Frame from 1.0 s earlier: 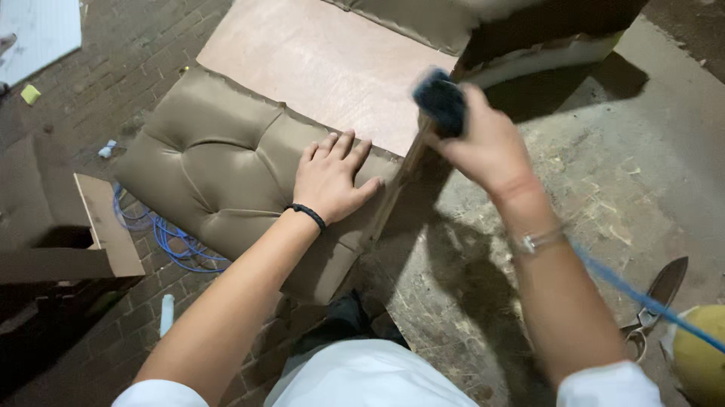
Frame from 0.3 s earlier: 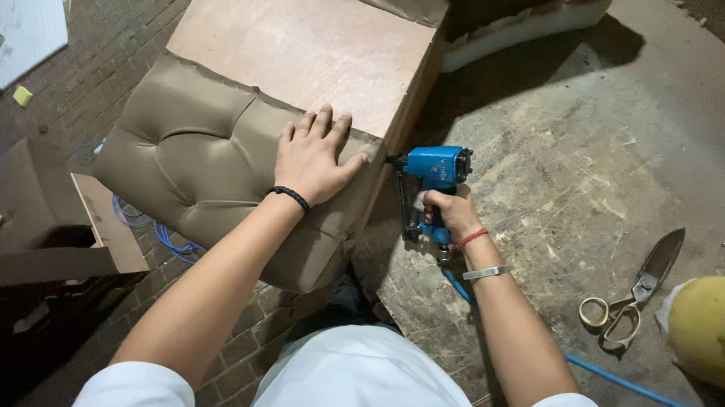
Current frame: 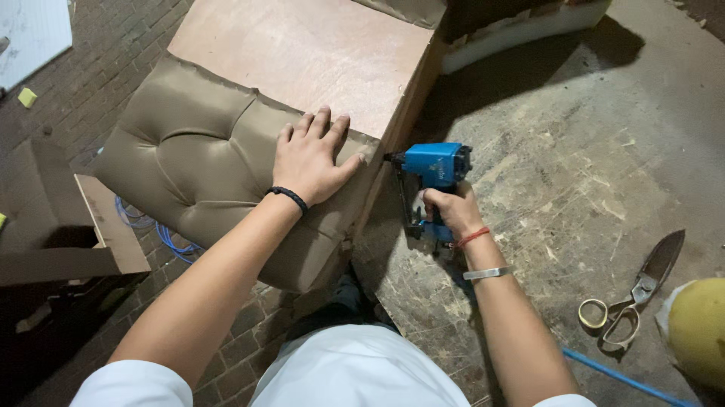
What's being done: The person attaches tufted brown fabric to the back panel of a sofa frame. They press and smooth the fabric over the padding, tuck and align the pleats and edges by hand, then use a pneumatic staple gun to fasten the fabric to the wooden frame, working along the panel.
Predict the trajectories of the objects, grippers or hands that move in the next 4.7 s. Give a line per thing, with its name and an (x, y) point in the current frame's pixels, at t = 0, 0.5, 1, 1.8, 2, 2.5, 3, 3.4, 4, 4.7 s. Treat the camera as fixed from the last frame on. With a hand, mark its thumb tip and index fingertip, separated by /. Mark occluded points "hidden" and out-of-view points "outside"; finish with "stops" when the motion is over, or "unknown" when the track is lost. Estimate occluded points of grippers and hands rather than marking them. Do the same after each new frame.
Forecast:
blue pneumatic staple gun: (433, 183) (437, 181) (424, 208) (429, 201) (428, 232) (402, 263) (407, 278) (399, 280) (489, 253) (422, 263)
left hand: (359, 158)/(343, 115) (362, 154)/(345, 114) (362, 149)/(347, 110) (361, 147)/(347, 109) (361, 148)/(347, 110) (361, 146)/(349, 107) (361, 142)/(348, 105) (363, 140)/(350, 104) (370, 150)/(353, 110) (289, 181)/(272, 135)
right hand: (423, 191)/(427, 199) (426, 191)/(430, 195) (417, 220)/(417, 219) (418, 208)/(411, 205) (421, 242)/(420, 237) (393, 268)/(389, 266) (395, 281)/(395, 292) (389, 283)/(391, 285) (468, 265)/(478, 241) (306, 213)/(330, 155)

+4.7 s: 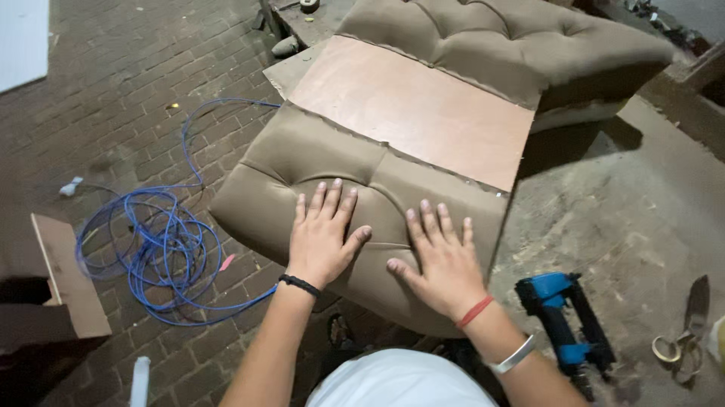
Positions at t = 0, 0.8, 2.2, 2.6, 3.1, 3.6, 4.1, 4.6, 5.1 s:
left hand: (372, 231)/(355, 188) (372, 231)/(371, 191) (338, 193)/(331, 169) (326, 186)/(324, 176) (342, 194)/(343, 173) (297, 170)/(304, 158) (279, 193)/(272, 167) (276, 217)/(280, 196) (331, 268)/(338, 251)
right hand: (390, 262)/(413, 208) (385, 212)/(409, 180) (371, 230)/(384, 183) (388, 218)/(385, 205) (367, 237)/(374, 188) (392, 213)/(387, 184) (391, 211)/(410, 171) (373, 270)/(410, 222) (361, 289)/(394, 236)

